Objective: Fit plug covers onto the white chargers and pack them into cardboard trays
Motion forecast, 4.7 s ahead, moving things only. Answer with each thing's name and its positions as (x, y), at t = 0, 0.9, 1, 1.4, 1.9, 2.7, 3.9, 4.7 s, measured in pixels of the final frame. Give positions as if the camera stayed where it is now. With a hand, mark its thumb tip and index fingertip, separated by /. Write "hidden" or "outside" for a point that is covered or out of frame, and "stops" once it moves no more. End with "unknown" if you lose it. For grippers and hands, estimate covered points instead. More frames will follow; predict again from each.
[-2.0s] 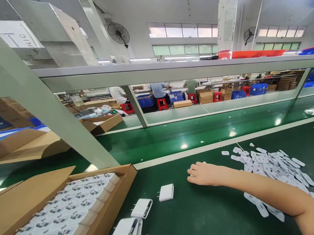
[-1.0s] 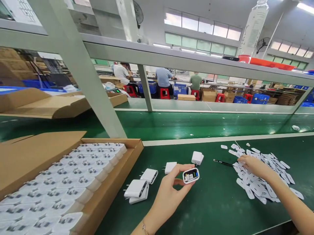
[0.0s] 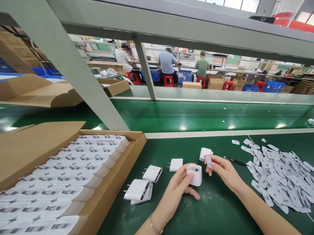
white charger: (194, 175) (197, 186) (197, 186) (194, 183) (200, 174) (200, 185) hidden hidden
white plug cover: (208, 161) (198, 186) (198, 187) (197, 186) (202, 178) (202, 191) hidden hidden
white charger: (206, 153) (206, 153) (206, 153) (206, 153) (206, 153) (206, 153) (206, 153) (204, 176)
left hand: (194, 172)/(197, 167) (200, 187)/(207, 176) (199, 183)/(206, 174) (194, 189)/(198, 170) (196, 179)/(197, 168) (197, 188)/(199, 171) unknown
right hand: (210, 164)/(203, 160) (203, 191)/(191, 181) (203, 192)/(191, 183) (201, 180)/(194, 172) (207, 174)/(197, 169) (206, 189)/(200, 177) (248, 141)/(245, 142) (229, 140)/(227, 140)

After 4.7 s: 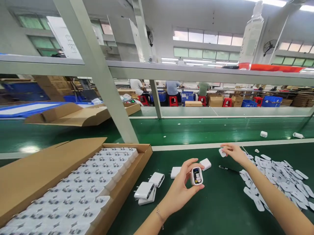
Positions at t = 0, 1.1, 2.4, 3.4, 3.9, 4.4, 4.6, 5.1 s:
white charger: (197, 176) (193, 181) (198, 181) (107, 181) hidden hidden hidden hidden
white plug cover: (223, 153) (193, 173) (198, 179) hidden hidden hidden hidden hidden
white charger: (263, 134) (263, 134) (263, 134) (263, 134) (229, 147) (187, 162) (189, 184) (207, 191)
left hand: (202, 184)/(199, 163) (194, 184)/(189, 172) (198, 176)/(199, 172) (113, 182)/(120, 174) unknown
right hand: (221, 148)/(220, 149) (199, 185)/(191, 173) (200, 172)/(194, 175) (213, 143)/(211, 143) unknown

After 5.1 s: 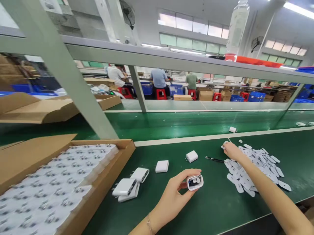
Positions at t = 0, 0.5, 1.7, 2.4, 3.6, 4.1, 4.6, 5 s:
white charger: (195, 182) (168, 166) (170, 158) (175, 153) (52, 178) (32, 184) hidden hidden
white plug cover: (225, 145) (196, 150) (177, 175) (181, 170) (125, 163) hidden hidden hidden
white charger: (233, 130) (233, 130) (233, 130) (233, 130) (233, 130) (182, 134) (171, 134) (178, 168)
left hand: (197, 186)/(202, 175) (180, 176)/(180, 167) (178, 175)/(181, 168) (171, 165)/(174, 163) (116, 169)/(119, 160) (78, 189)/(97, 179) (91, 178)/(95, 182) (181, 179)/(185, 171)
right hand: (220, 149)/(220, 147) (195, 151)/(192, 145) (181, 170)/(175, 165) (186, 168)/(179, 161) (191, 145)/(188, 140) (186, 135)/(187, 132) (177, 139)/(174, 133) (184, 174)/(174, 166)

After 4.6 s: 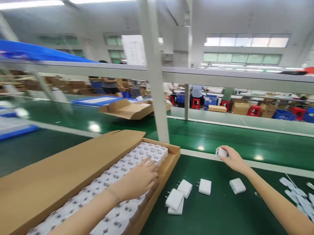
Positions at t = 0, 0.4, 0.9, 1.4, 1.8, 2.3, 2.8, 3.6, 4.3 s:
white charger: (222, 153) outside (302, 234) (255, 206) (239, 190) (241, 188) (241, 191) (253, 198) (252, 197)
white plug cover: hidden hidden (295, 193) (273, 182) (245, 181) (248, 189) (247, 190) (240, 208) (240, 206)
left hand: (159, 179)/(160, 183) (256, 233)/(252, 216) (263, 217)/(253, 203) (237, 202)/(237, 193) (232, 199)/(230, 188) (232, 201)/(231, 191) (233, 202)/(232, 192) (237, 207)/(240, 196) (238, 207)/(239, 195)
right hand: (222, 158)/(219, 149) (262, 227)/(246, 208) (287, 190)/(286, 186) (275, 186)/(268, 179) (249, 180)/(241, 177) (247, 187)/(246, 188) (248, 196)/(242, 184) (240, 215)/(234, 200) (242, 213)/(235, 200)

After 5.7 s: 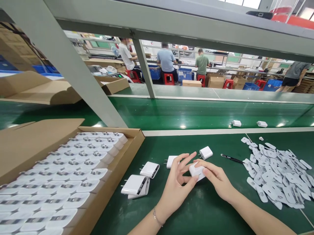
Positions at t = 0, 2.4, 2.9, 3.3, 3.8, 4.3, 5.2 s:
white charger: (197, 172) (79, 167) hidden hidden hidden hidden hidden
white charger: (236, 123) (223, 126) (226, 185) (228, 192) (200, 185) (193, 173) (196, 167)
white charger: (262, 124) hidden (226, 145) (223, 146) stops
white plug cover: hidden hidden hidden hidden (238, 160) (215, 157) (213, 155)
left hand: (198, 173)/(190, 156) (70, 193)/(93, 186) (210, 188)/(207, 175) (215, 184)/(213, 173) (204, 183)/(201, 175) (198, 178)/(197, 168) (199, 176)/(198, 167)
right hand: (203, 170)/(193, 166) (226, 131)/(224, 129) (221, 175)/(213, 168) (257, 165)/(259, 167) (239, 160)/(232, 157) (216, 157)/(210, 153) (210, 159)/(208, 151)

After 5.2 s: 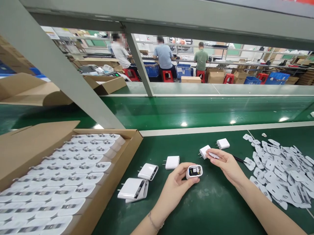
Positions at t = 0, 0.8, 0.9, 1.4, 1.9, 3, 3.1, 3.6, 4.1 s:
white charger: (194, 171) (196, 173) (197, 174) (197, 178) (196, 175) (201, 176) (196, 174) (119, 117) hidden
white plug cover: (213, 155) (211, 155) (209, 163) (198, 179) (198, 178) (202, 182) (197, 181) (128, 120) hidden
left hand: (199, 177)/(197, 168) (199, 179)/(199, 169) (200, 180)/(200, 170) (198, 179)/(202, 167) (197, 178)/(197, 163) (198, 179)/(198, 167) (192, 174)/(195, 165) (127, 130)/(127, 117) unknown
right hand: (210, 159)/(208, 151) (215, 155)/(204, 157) (211, 166)/(200, 161) (202, 183)/(190, 172) (203, 171)/(193, 162) (203, 178)/(196, 169) (202, 180)/(197, 166) (207, 174)/(202, 163) (207, 172)/(200, 169)

